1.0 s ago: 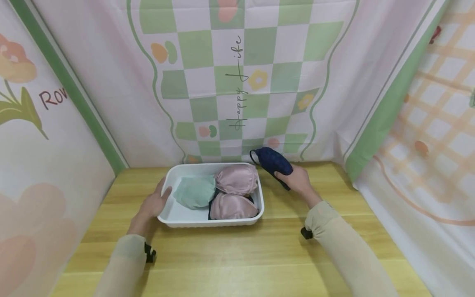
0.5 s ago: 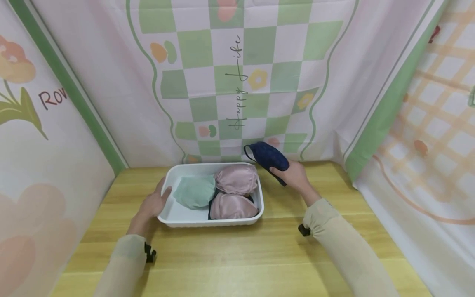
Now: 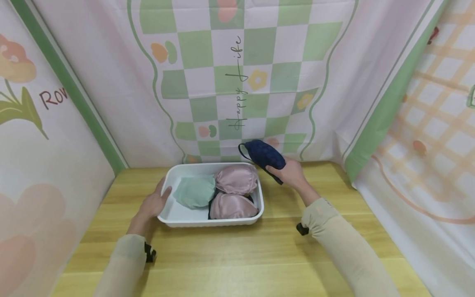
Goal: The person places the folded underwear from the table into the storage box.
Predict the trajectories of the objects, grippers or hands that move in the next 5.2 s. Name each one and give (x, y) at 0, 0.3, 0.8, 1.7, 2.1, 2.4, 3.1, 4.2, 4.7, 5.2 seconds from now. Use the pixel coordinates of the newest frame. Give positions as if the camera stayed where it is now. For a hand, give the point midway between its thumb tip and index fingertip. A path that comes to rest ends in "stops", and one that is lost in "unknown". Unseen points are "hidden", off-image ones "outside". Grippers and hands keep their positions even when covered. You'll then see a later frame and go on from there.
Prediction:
folded navy blue bra: (264, 155) (260, 154) (254, 154) (238, 156) (230, 157) (225, 157) (216, 159) (202, 166) (198, 167) (196, 169)
right hand: (281, 164) (277, 163) (271, 164) (256, 163) (249, 165) (245, 165) (236, 166) (227, 174) (222, 173) (220, 175)

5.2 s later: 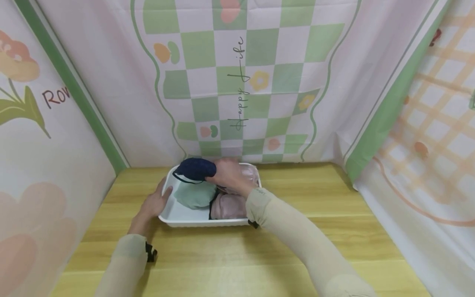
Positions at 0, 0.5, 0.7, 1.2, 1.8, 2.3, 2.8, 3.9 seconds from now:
folded navy blue bra: (197, 169) (193, 172) (193, 173) (193, 182) stops
left hand: (177, 181) (177, 181) (177, 181) (177, 180) (177, 181) (178, 181) (175, 177) (186, 186)
right hand: (221, 175) (217, 177) (217, 177) (213, 176) (214, 174) (219, 176) (222, 178) (239, 187)

